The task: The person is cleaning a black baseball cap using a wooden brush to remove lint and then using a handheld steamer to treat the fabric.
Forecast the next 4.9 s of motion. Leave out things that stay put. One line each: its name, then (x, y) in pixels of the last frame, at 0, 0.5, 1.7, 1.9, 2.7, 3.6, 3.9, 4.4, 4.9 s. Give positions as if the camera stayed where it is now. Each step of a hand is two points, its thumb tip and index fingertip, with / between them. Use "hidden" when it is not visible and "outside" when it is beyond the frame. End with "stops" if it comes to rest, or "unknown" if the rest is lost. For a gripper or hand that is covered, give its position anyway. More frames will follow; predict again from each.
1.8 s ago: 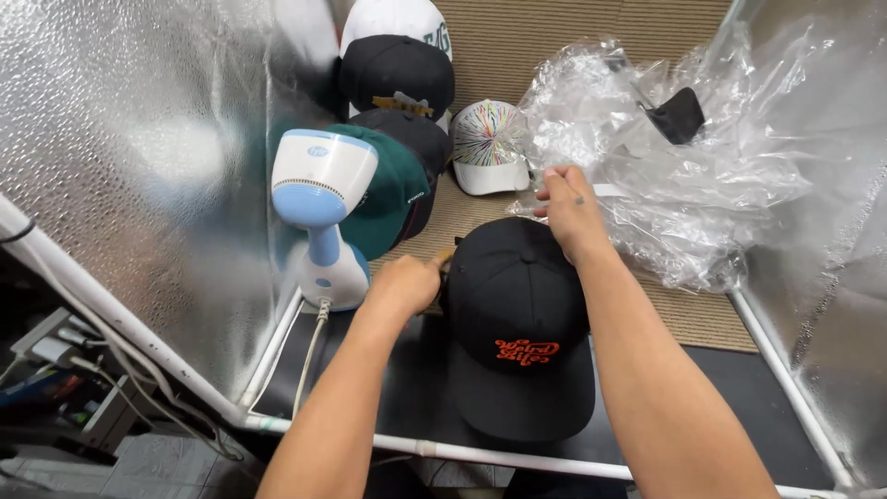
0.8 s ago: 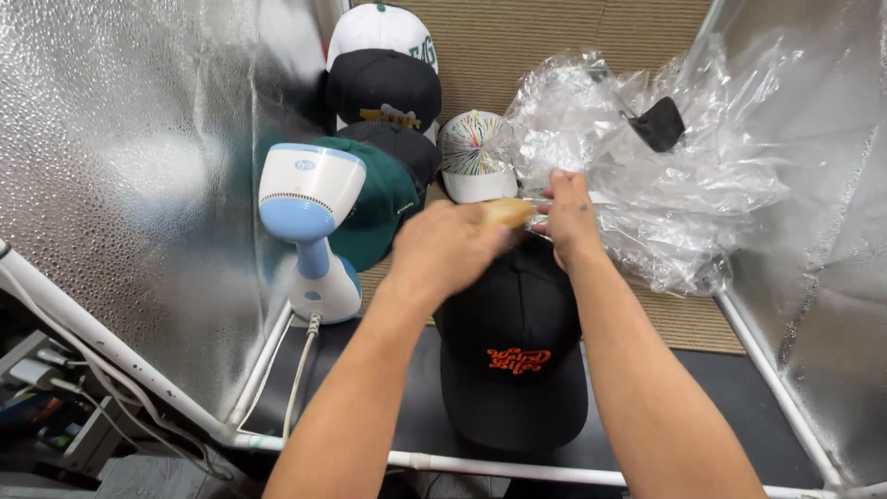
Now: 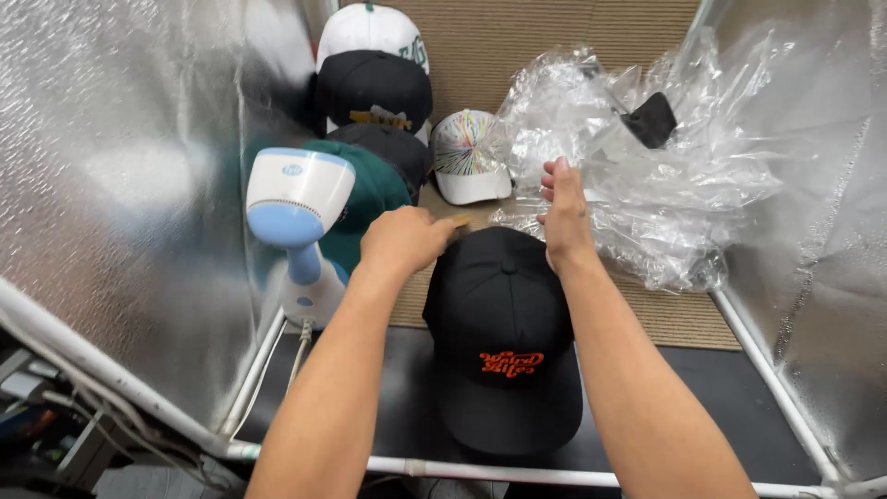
wooden bristle brush: (449, 225) (439, 230) (421, 275) (407, 290) (531, 211) (524, 216) (508, 224) (515, 221) (559, 245)
left hand: (450, 228)/(433, 233) (449, 229)/(432, 234) (423, 285)/(419, 291) (399, 302)/(394, 291) (506, 303)/(462, 249) (514, 328)/(503, 294) stops
right hand: (566, 161)/(546, 168) (562, 163)/(542, 170) (557, 164)/(531, 174) (545, 164)/(524, 180) (536, 233)/(543, 198) (534, 216)/(536, 210) (516, 219)/(510, 209) (526, 216)/(521, 214) (549, 239)/(549, 242)

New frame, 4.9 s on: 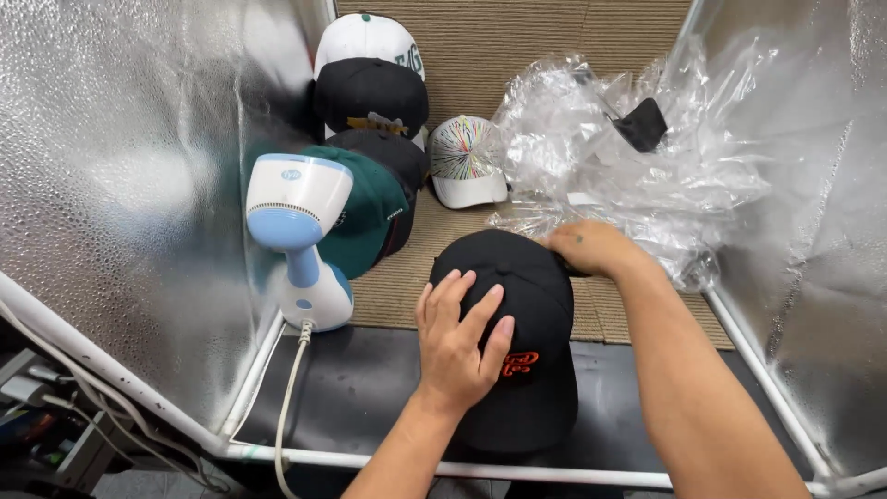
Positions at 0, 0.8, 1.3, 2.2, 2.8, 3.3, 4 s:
wooden bristle brush: (554, 245) (533, 226) (543, 274) (591, 295) (580, 266) (543, 436) (446, 393)
left hand: (510, 321)/(500, 290) (440, 243)/(447, 244) (471, 228)/(474, 228) (470, 232)/(465, 239) (471, 230)/(467, 238) (472, 229)/(470, 251) (470, 228)/(464, 253)
right hand: (545, 239)/(545, 243) (543, 216)/(537, 220) (566, 293)/(567, 271) (601, 316)/(612, 283) (594, 272)/(600, 247) (565, 474)/(562, 436) (454, 425)/(457, 388)

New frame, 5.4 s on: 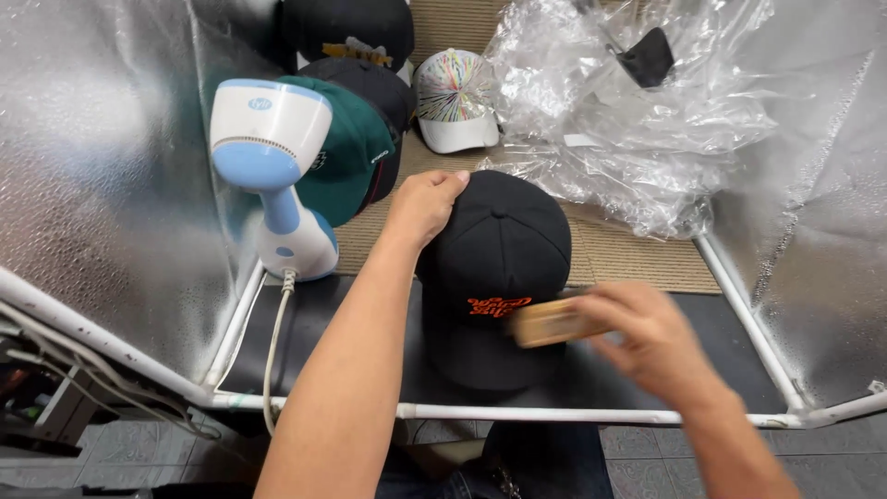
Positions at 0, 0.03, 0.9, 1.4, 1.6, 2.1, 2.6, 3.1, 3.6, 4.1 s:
black baseball cap with orange lettering: (495, 279) (495, 278) (504, 274) (487, 287) (488, 288) (491, 283) (507, 302) (507, 302) (494, 290) (497, 284)
wooden bristle brush: (560, 322) (580, 313) (592, 216) (588, 249) (512, 223) (574, 247) (473, 174) (488, 194) (398, 246) (405, 246)
left hand: (464, 172)/(464, 185) (464, 172)/(465, 185) (463, 174)/(456, 176) (462, 168)/(461, 167) (461, 173)/(462, 172) (460, 170)/(461, 173) (514, 188)/(432, 148) (504, 225)/(460, 172) (411, 261)/(368, 230) (420, 275)/(372, 236)
right hand: (591, 335)/(579, 305) (611, 328)/(603, 295) (595, 226)/(607, 206) (593, 263)/(613, 226) (534, 280)/(539, 235) (577, 252)/(572, 250) (468, 266)/(497, 214) (549, 159)/(540, 144) (480, 176)/(475, 177) (459, 165)/(461, 178)

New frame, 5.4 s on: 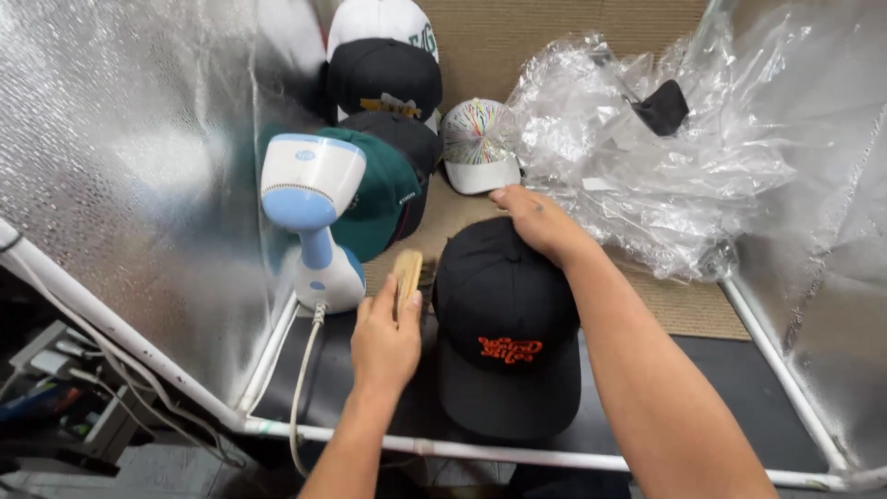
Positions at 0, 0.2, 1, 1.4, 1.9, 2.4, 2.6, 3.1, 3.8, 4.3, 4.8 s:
black baseball cap with orange lettering: (507, 326) (512, 334) (516, 329) (518, 326) (512, 319) (512, 238) (498, 242) (512, 232) (510, 219) (512, 223) (510, 215)
wooden bristle brush: (407, 284) (506, 264) (522, 222) (634, 348) (651, 341) stops
left hand: (415, 294)/(393, 278) (507, 291)/(489, 255) (452, 255)/(457, 230) (445, 255)/(443, 238) (439, 265)/(445, 260) (444, 216)/(446, 219) (451, 190)/(466, 199) (461, 229)/(450, 238) (479, 269)/(451, 248) (480, 279)/(455, 258) (347, 231)/(297, 221)
right hand: (499, 189)/(491, 196) (523, 180)/(505, 184) (535, 247)/(529, 220) (651, 339)/(646, 353) (584, 301)/(583, 296) (578, 228)/(583, 224) (556, 263)/(574, 267) (579, 216)/(567, 213) (585, 196)/(559, 203) (592, 202)/(560, 207) (585, 191)/(560, 193)

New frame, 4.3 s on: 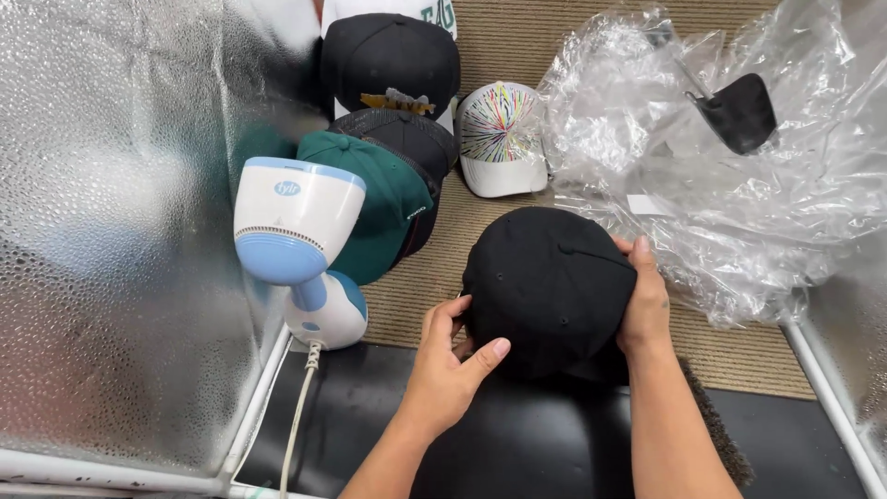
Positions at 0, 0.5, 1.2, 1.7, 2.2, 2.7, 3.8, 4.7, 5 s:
white and blue handheld steamer: (304, 258) (301, 254) (382, 207) (448, 167) (502, 147) (487, 146) (422, 160) (448, 147) (501, 145)
left hand: (501, 342)/(470, 299) (342, 265)/(281, 251) (411, 211)/(397, 159) (478, 193)/(472, 180) (545, 174)/(545, 162) (515, 169)/(513, 181) (447, 188)/(436, 179) (476, 180)/(462, 171) (521, 169)/(519, 183)
right hand: (644, 241)/(600, 237) (640, 237)/(604, 225) (605, 240)/(597, 222) (608, 248)/(598, 222) (603, 255)/(603, 223) (597, 259)/(599, 227) stops

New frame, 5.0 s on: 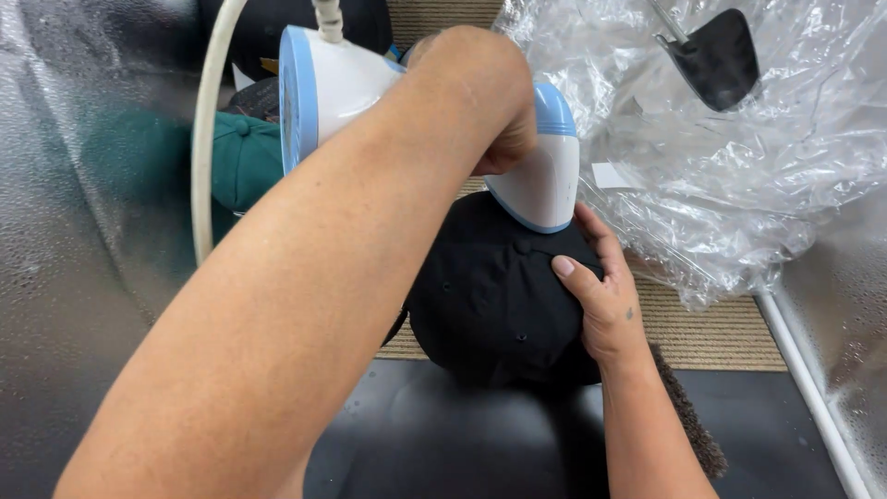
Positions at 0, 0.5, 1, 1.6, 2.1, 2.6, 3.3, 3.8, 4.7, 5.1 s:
black baseball cap with orange lettering: (502, 294) (502, 289) (505, 291) (506, 307) (518, 310) (517, 293) (505, 301) (502, 293) (513, 293) (527, 295)
white and blue handheld steamer: (437, 125) (363, 129) (421, 130) (344, 213) (332, 248) (415, 288) (347, 209) (335, 171) (294, 316) (368, 381)
left hand: (464, 155)/(466, 169) (409, 170)/(391, 150) (451, 160)/(447, 171) (412, 216)/(397, 204) (408, 244)/(392, 233) (505, 280)/(512, 287) (413, 206)/(389, 184) (374, 199)/(368, 176) (340, 302)/(311, 256) (424, 389)/(346, 313)
right hand: (560, 262)/(577, 205) (562, 261)/(580, 204) (565, 261)/(584, 204) (560, 256)/(585, 202) (560, 255)/(583, 203) (572, 264)/(580, 206) (553, 253)/(563, 203) (558, 253)/(567, 205) (543, 228)/(559, 207) (500, 212)/(510, 188)

